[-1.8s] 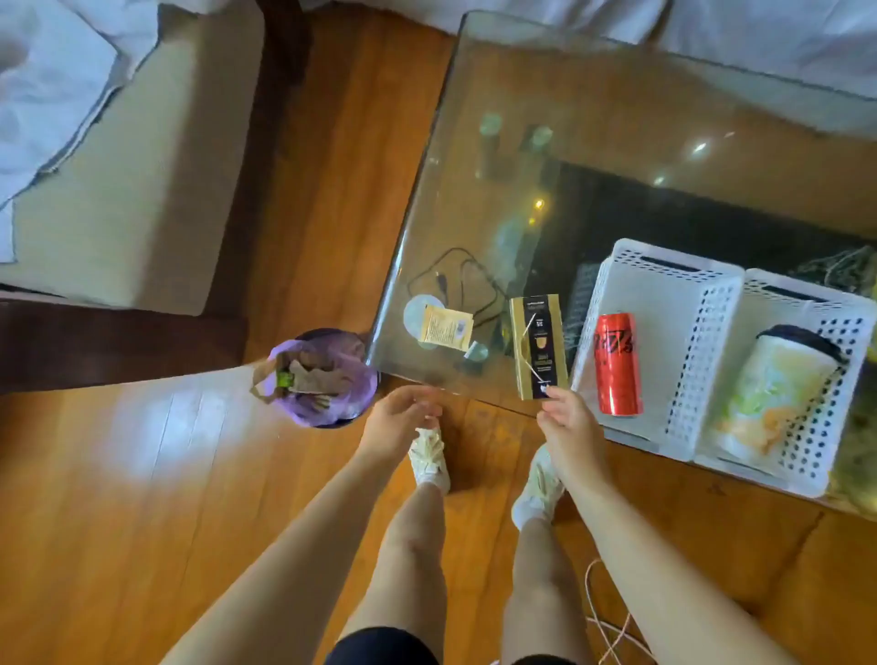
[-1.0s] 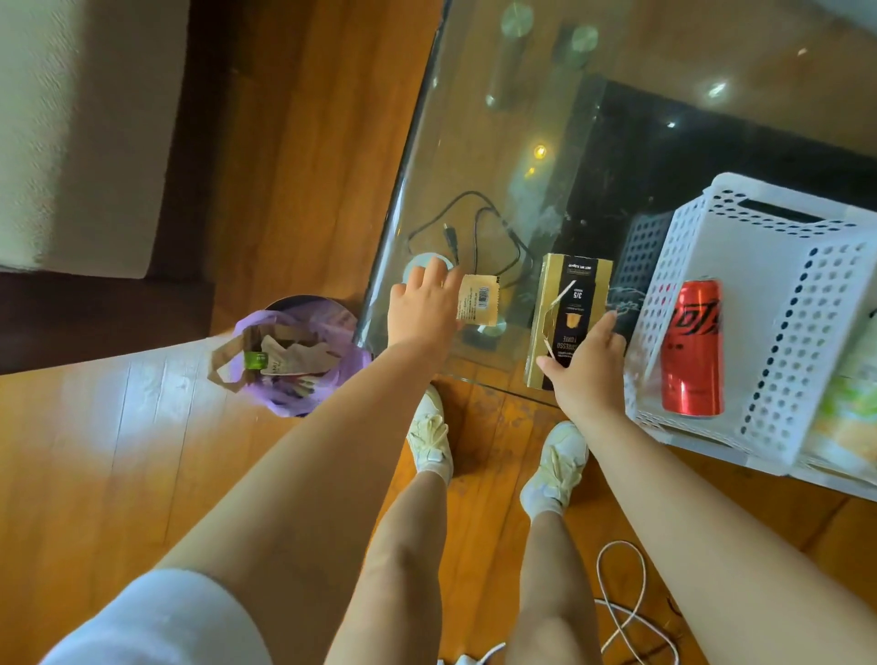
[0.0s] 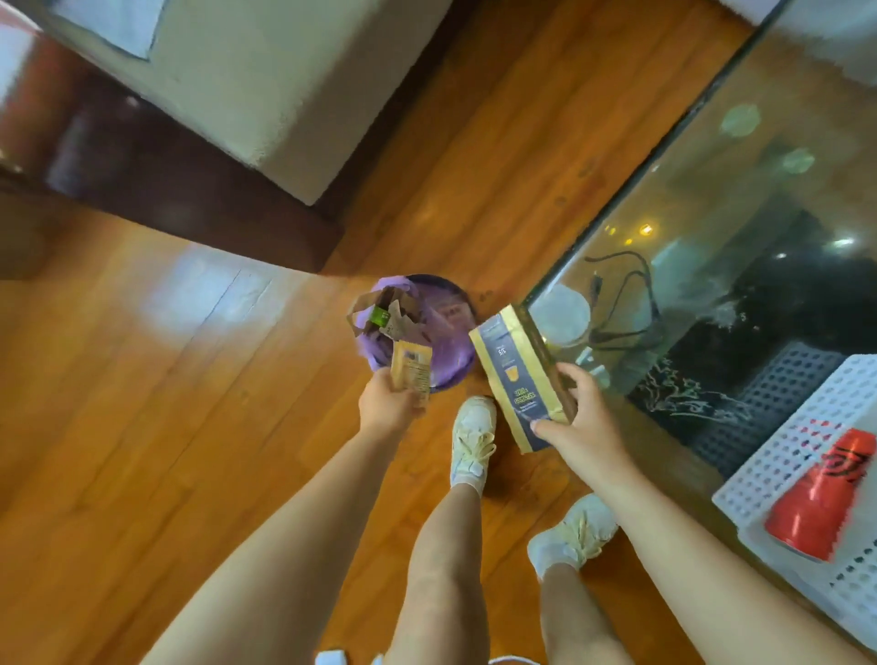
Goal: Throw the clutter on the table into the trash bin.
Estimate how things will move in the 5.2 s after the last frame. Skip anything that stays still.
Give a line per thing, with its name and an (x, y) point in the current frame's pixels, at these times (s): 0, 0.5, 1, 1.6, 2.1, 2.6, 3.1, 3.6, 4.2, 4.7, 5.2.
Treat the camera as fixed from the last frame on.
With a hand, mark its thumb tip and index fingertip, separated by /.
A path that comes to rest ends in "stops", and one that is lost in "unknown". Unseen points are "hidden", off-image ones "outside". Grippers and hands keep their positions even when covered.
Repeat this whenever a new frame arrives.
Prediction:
small yellow carton: (411, 370) (398, 336) (398, 336) hidden hidden hidden hidden hidden hidden hidden hidden
black and gold box: (521, 377) (445, 353) stops
red cola can: (822, 494) (822, 494) (822, 494) (822, 494) (828, 469) (847, 488) (782, 506) (337, 457) (345, 369) (404, 356) (385, 336)
paper cup with black lid and straw: outside outside outside outside outside outside outside (537, 418) (422, 297) (427, 299) (419, 314)
left hand: (412, 394)/(410, 376) (376, 373)/(369, 355) (429, 380)/(441, 360) outside (853, 510)/(793, 468) (870, 519)/(813, 479) (819, 538)/(738, 480) (380, 482)/(327, 432) (381, 394)/(345, 362) (423, 379)/(396, 343) (395, 388)/(370, 368)
right hand: (529, 422)/(549, 365) (441, 368)/(467, 332) (556, 378)/(543, 359) outside outside outside outside (494, 442)/(574, 382) (389, 338)/(420, 313) (411, 330)/(444, 297) (430, 363)/(442, 344)

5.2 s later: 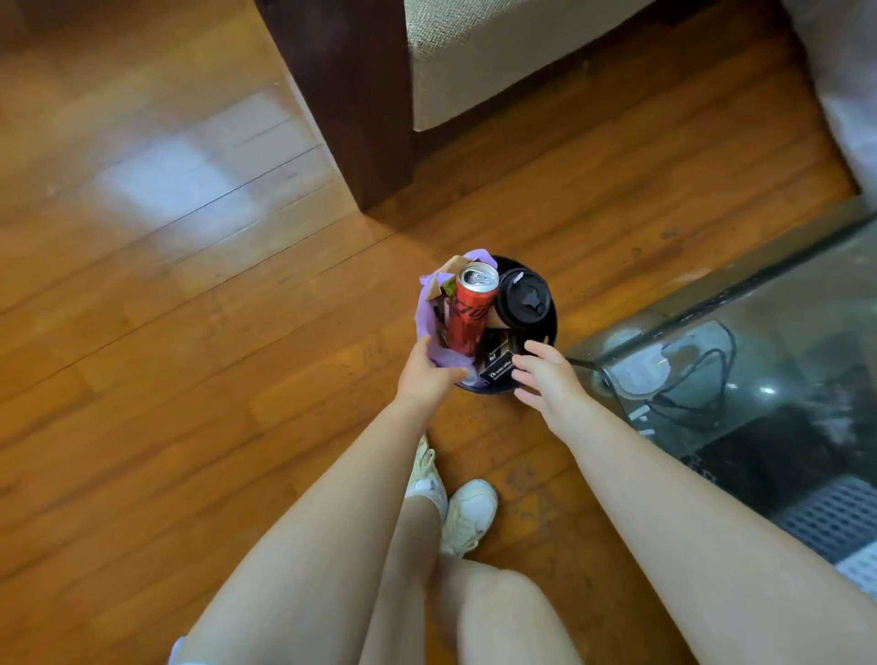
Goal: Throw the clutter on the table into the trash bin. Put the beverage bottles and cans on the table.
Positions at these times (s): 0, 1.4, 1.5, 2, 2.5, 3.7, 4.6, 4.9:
left hand: (466, 373)/(431, 339) outside outside outside outside unknown
right hand: (514, 360)/(522, 345) outside outside outside outside outside unknown

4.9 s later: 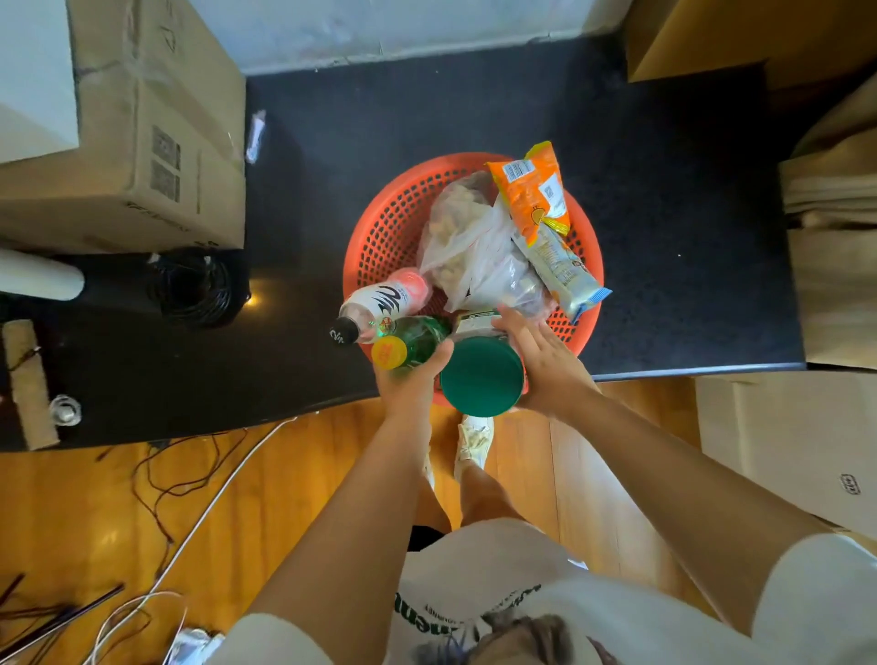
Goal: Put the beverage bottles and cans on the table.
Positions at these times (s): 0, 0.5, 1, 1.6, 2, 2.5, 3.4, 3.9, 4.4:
green soda bottle with yellow cap: (410, 343) (405, 341) (358, 336) (314, 598) outside outside outside outside outside
clear jar with green lid: (482, 367) (488, 358) (593, 373) outside outside outside outside outside outside
left hand: (449, 342)/(409, 331) (436, 333)/(409, 332) (370, 316)/(361, 299) (400, 426)/(441, 433) outside outside outside outside outside
right hand: (500, 408)/(494, 317) (506, 407)/(508, 314) (547, 402)/(616, 328) outside/(564, 654) outside outside outside outside outside

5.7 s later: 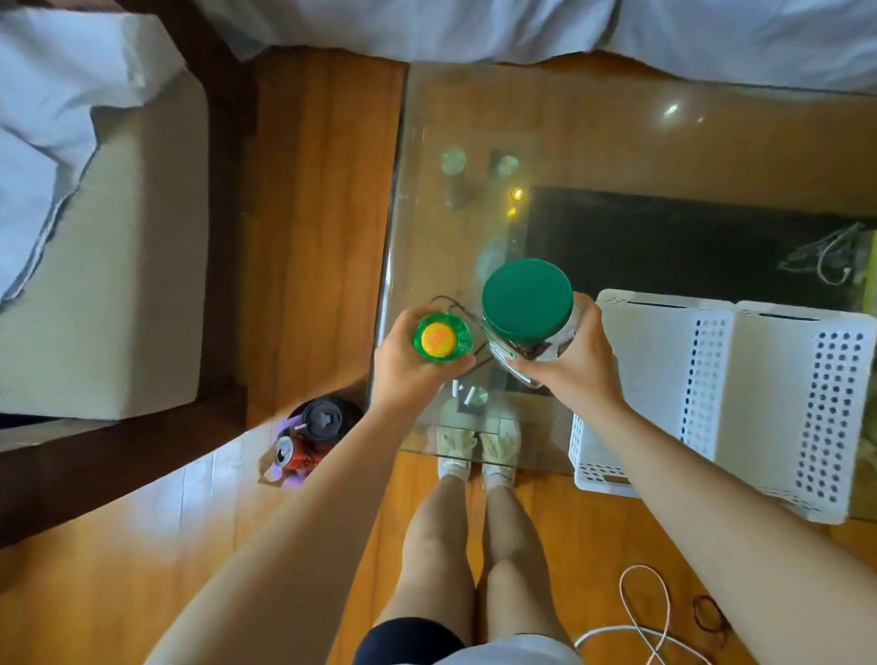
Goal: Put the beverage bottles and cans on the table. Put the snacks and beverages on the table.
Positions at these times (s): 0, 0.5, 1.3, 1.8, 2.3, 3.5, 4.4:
clear jar with green lid: (528, 315) (529, 332) (526, 335) (526, 335) (526, 335) hidden hidden
left hand: (472, 361)/(440, 314) (474, 376)/(442, 326) (410, 477)/(407, 453) outside outside outside outside
right hand: (510, 354)/(563, 295) (510, 376)/(560, 312) (601, 472)/(613, 430) (449, 639)/(440, 619) outside outside outside

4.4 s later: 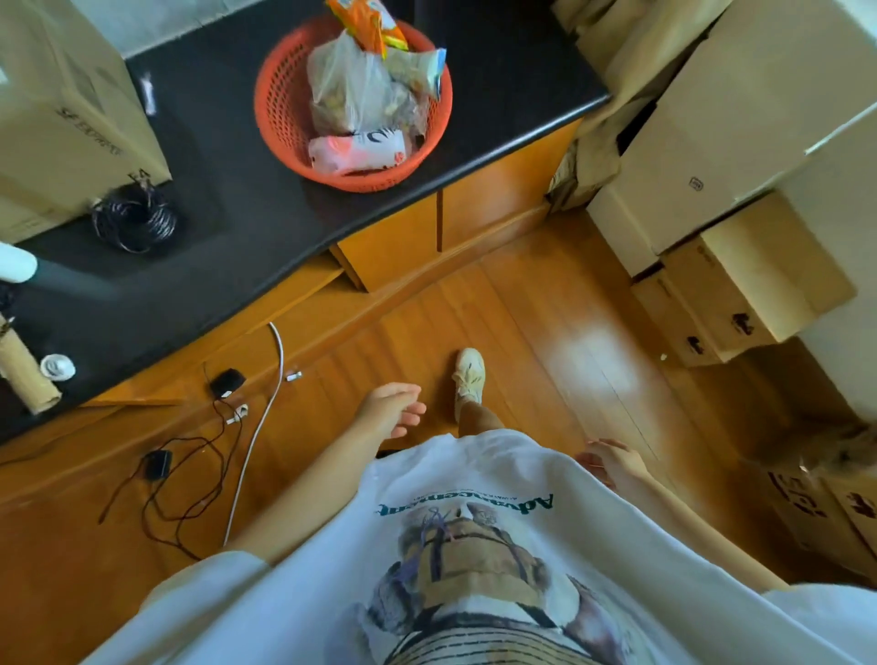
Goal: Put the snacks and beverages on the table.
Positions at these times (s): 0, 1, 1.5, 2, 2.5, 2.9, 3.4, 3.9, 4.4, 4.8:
white and pink drink bottle with black cap: (362, 151) (362, 151) (367, 146) (373, 154) (363, 150) (347, 62) (418, 85) (527, 553) outside outside
orange and yellow snack bag: (367, 22) (367, 22) (366, 15) (370, 13) (439, 24) (463, 0) (522, 246) outside outside outside
left hand: (412, 388)/(421, 387) (292, 156)/(303, 156) (358, 162)/(359, 132) (363, 160)/(363, 139) (366, 159)/(361, 122) (342, 83)/(339, 38) (414, 67)/(448, 102) (518, 643)/(537, 560) outside outside
right hand: (586, 448)/(583, 441) (453, 151)/(448, 150) (362, 16)/outside (355, 17)/outside outside/(420, 16) outside (516, 227)/(530, 231) outside outside outside

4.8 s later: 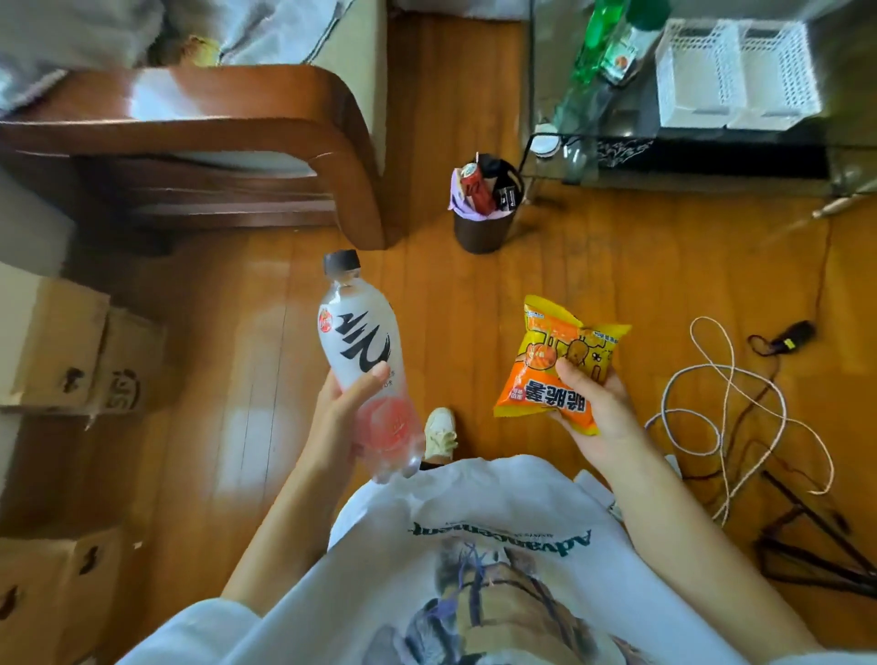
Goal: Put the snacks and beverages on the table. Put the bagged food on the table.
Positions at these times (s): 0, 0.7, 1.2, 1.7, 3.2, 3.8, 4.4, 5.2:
white and pink drink bottle with black cap: (370, 367) (668, 95) outside outside (600, 67) (600, 67) (600, 67) hidden
orange and yellow snack bag: (559, 365) (787, 157) (832, 35) outside (627, 76) (627, 76) (627, 76) hidden
left hand: (394, 372)/(388, 359) (692, 103)/(664, 112) outside/(698, 18) outside (602, 87)/(568, 68) (619, 54)/(621, 48) (670, 272)/(686, 259) (581, 455)/(576, 448)
right hand: (553, 364)/(565, 346) (773, 163)/(772, 159) (823, 36)/(813, 45) outside (638, 88)/(647, 91) (710, 32)/(699, 36) (613, 120)/(616, 119) (518, 291)/(519, 290)

